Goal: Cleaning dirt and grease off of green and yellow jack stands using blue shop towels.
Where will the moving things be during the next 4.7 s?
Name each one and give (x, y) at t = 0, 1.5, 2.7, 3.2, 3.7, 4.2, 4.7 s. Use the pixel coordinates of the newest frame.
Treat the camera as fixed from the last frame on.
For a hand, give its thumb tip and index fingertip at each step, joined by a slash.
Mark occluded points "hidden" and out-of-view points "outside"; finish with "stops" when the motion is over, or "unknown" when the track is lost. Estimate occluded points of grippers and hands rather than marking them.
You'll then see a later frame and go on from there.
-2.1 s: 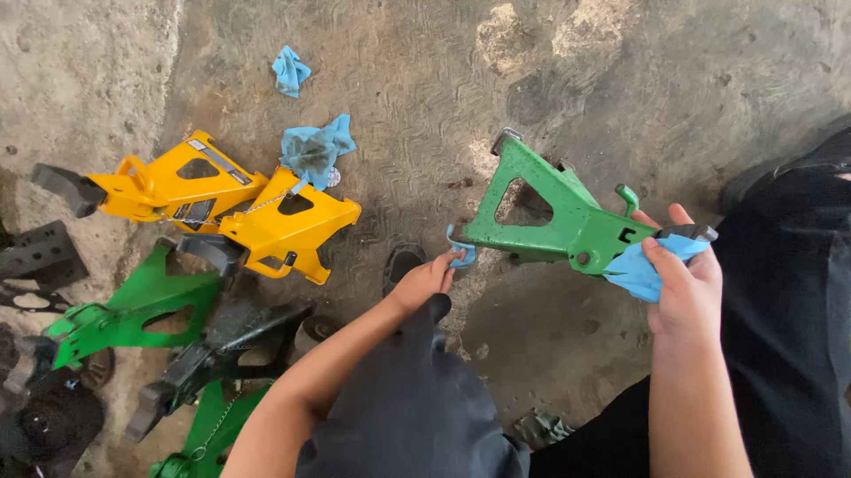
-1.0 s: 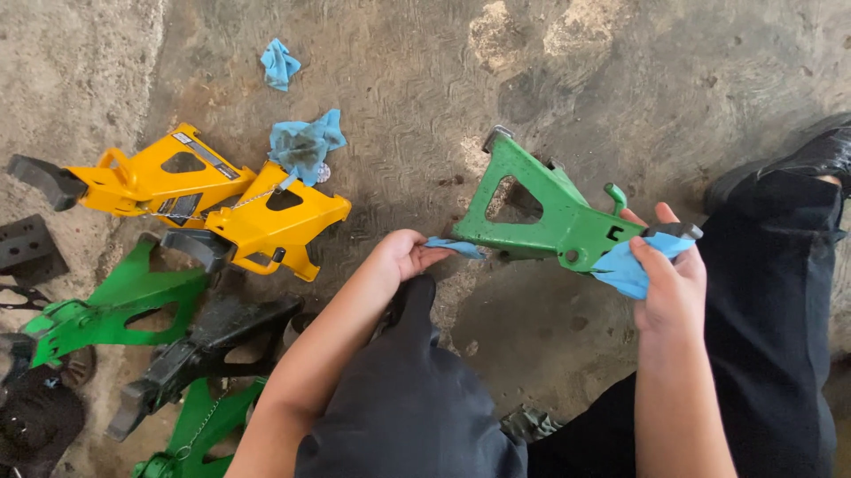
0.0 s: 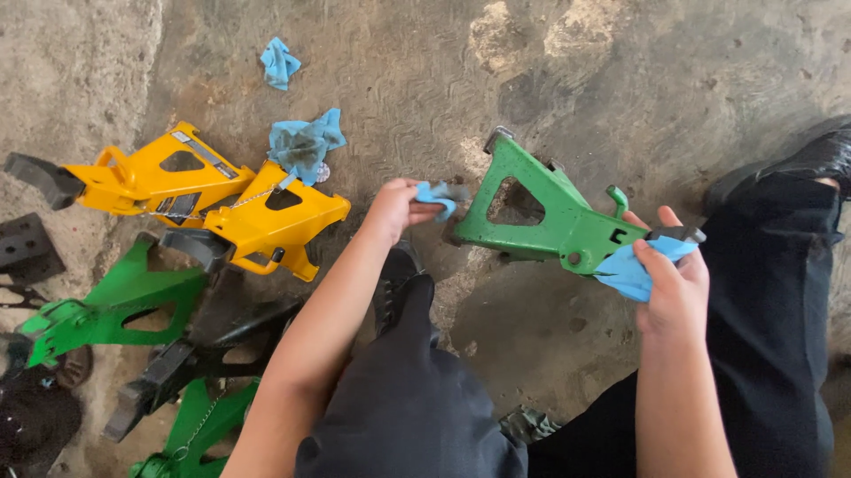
green jack stand: (556, 216) hidden (547, 232) (535, 208) (468, 163) (468, 181) (450, 194)
clean blue shop towel: (637, 267) hidden (550, 170) (518, 154) (386, 98) (379, 111) (363, 126)
grease-stained blue shop towel: (440, 197) (597, 385) outside (802, 296) (689, 247) (603, 197) (547, 147)
left hand: (417, 186)/(425, 184) (628, 378)/(692, 335) (564, 202)/(517, 161) (525, 177)/(497, 159) (406, 113)/(371, 103) (395, 129)/(355, 111) (383, 138)/(338, 123)
right hand: (640, 246)/(663, 210) (769, 378)/(613, 305) outside outside/(845, 283) (751, 261)/(711, 237) (639, 192)/(618, 188) (562, 151)/(547, 148)

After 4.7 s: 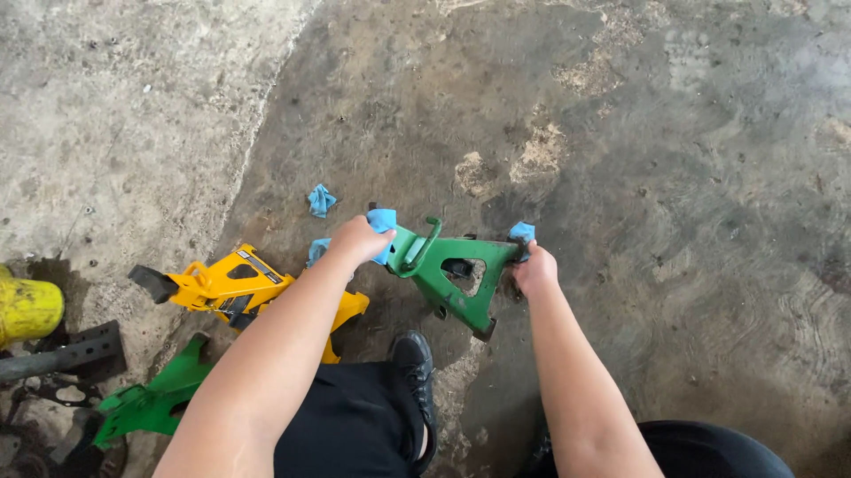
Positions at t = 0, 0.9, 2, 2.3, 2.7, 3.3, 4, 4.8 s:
green jack stand: (445, 270) (441, 260) (438, 258) (436, 261) (433, 262) (434, 257) (449, 247) (457, 241)
clean blue shop towel: (382, 226) (380, 217) (380, 214) (379, 210) (379, 210) (378, 206) (400, 200) (416, 197)
grease-stained blue shop towel: (521, 238) (517, 231) (502, 232) (499, 234) (493, 260) (527, 260) (483, 308) (490, 278)
left hand: (394, 232)/(365, 226) (391, 225)/(362, 219) (390, 224)/(362, 218) (388, 221)/(362, 217) (388, 220)/(365, 219) (386, 217)/(360, 212) (410, 209)/(390, 205) (412, 209)/(403, 206)
right hand: (533, 240)/(522, 239) (531, 232)/(516, 231) (525, 218)/(517, 224) (522, 227)/(524, 232) (516, 259)/(516, 260) (557, 261)/(538, 257) (504, 304)/(494, 304) (497, 287)/(491, 288)

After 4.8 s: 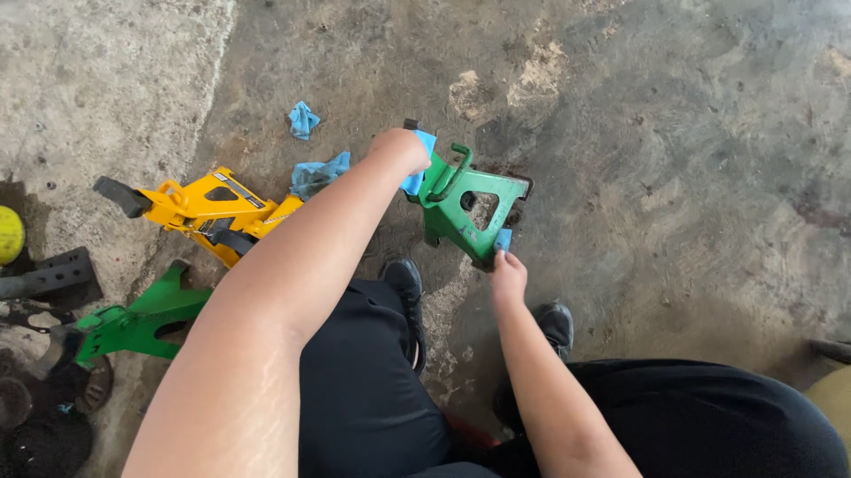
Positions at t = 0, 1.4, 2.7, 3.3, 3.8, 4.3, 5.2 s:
green jack stand: (461, 202) (463, 198) (450, 205) (446, 201) (456, 210) (462, 219) (460, 234)
clean blue shop towel: (419, 153) (422, 151) (404, 157) (398, 150) (424, 164) (448, 177) (462, 217)
grease-stained blue shop towel: (501, 243) (481, 265) (531, 230) (540, 234) stops
left hand: (415, 166)/(404, 163) (417, 165)/(410, 165) (411, 168)/(396, 165) (406, 164)/(382, 151) (433, 174)/(409, 164) (456, 194)/(426, 168) (499, 211)/(441, 174)
right hand: (500, 250)/(492, 252) (503, 263)/(493, 261) (550, 234)/(545, 232) (565, 252)/(561, 255) (513, 191)/(515, 182) (492, 186)/(503, 182) (487, 203)/(477, 216)

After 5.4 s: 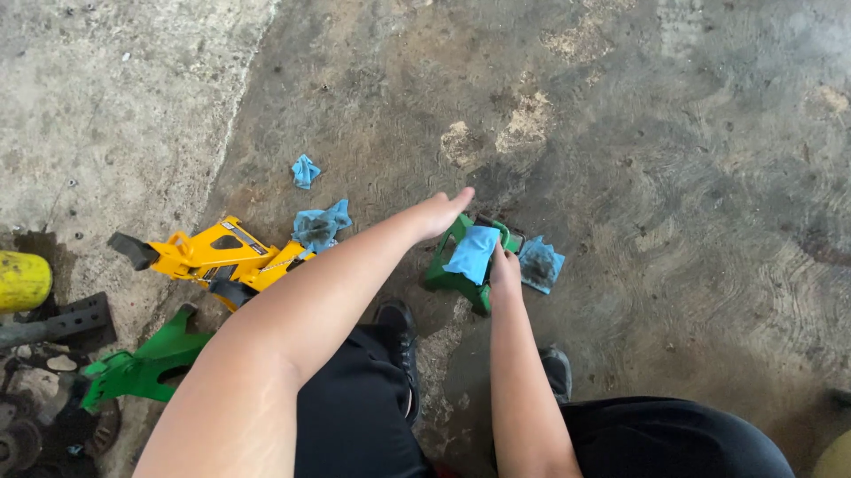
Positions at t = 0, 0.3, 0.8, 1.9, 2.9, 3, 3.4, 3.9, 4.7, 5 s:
green jack stand: (468, 266) (481, 263) (487, 261) outside outside outside outside outside outside outside
clean blue shop towel: (472, 252) (476, 265) (487, 282) hidden outside outside outside outside outside outside
left hand: (473, 193)/(441, 203) (479, 221)/(477, 246) (488, 224)/(476, 249) outside outside outside outside outside outside outside
right hand: (497, 235)/(485, 243) (501, 241)/(494, 253) (513, 260)/(509, 264) unknown

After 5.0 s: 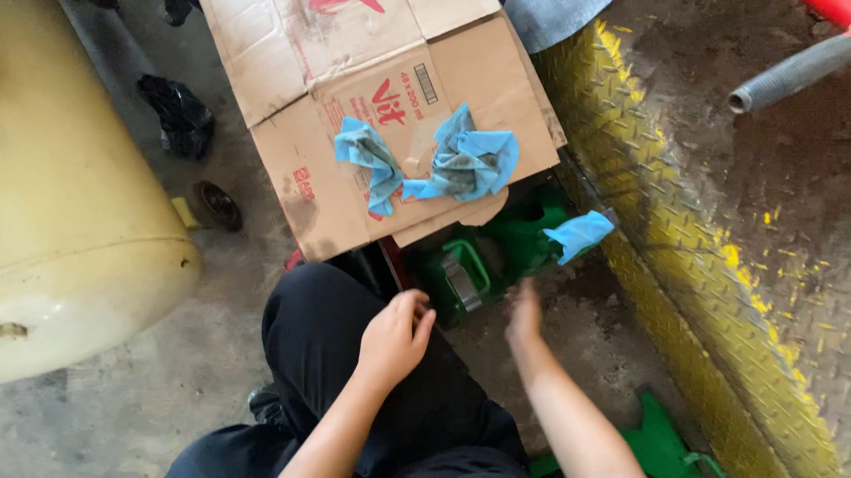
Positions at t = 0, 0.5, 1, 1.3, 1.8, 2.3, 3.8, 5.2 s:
green jack stand: (540, 234) (540, 234) (540, 234) (540, 234) (540, 234) (540, 234) (510, 227) (482, 237)
clean blue shop towel: (578, 234) (578, 234) (578, 234) (578, 234) (578, 234) (578, 234) (553, 229) (542, 206)
green jack stand: (456, 279) (424, 308) (417, 317) (412, 319) (407, 328) (365, 331) (383, 301) (350, 413)
left hand: (431, 314)/(423, 300) (433, 269)/(428, 260) (463, 307)/(439, 266) (466, 331)/(450, 265) (459, 350)/(452, 268) (457, 332)/(439, 269) (445, 325)/(422, 277) (434, 421)/(423, 295)
right hand: (529, 278)/(520, 280) (497, 277)/(472, 272) (480, 283)/(463, 277) (487, 286)/(474, 274) (484, 288)/(471, 281) (518, 287)/(503, 285) (534, 247)/(501, 239) (543, 334)/(526, 327)

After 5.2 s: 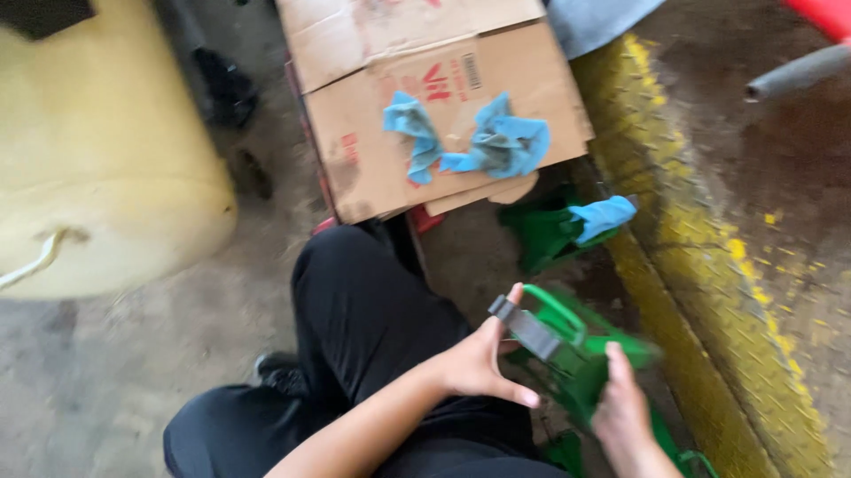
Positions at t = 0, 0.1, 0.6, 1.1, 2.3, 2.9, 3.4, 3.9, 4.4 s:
green jack stand: (572, 353) (578, 347) (349, 365) outside outside outside outside outside outside
left hand: (531, 402)/(514, 285) (530, 418)/(507, 280) outside/(173, 434) outside outside outside outside outside outside
right hand: (614, 343)/(590, 336) (633, 345)/(615, 333) (447, 311)/(417, 287) outside outside outside (259, 451)/(268, 470) (228, 427)/(232, 430) (196, 417)/(202, 414)

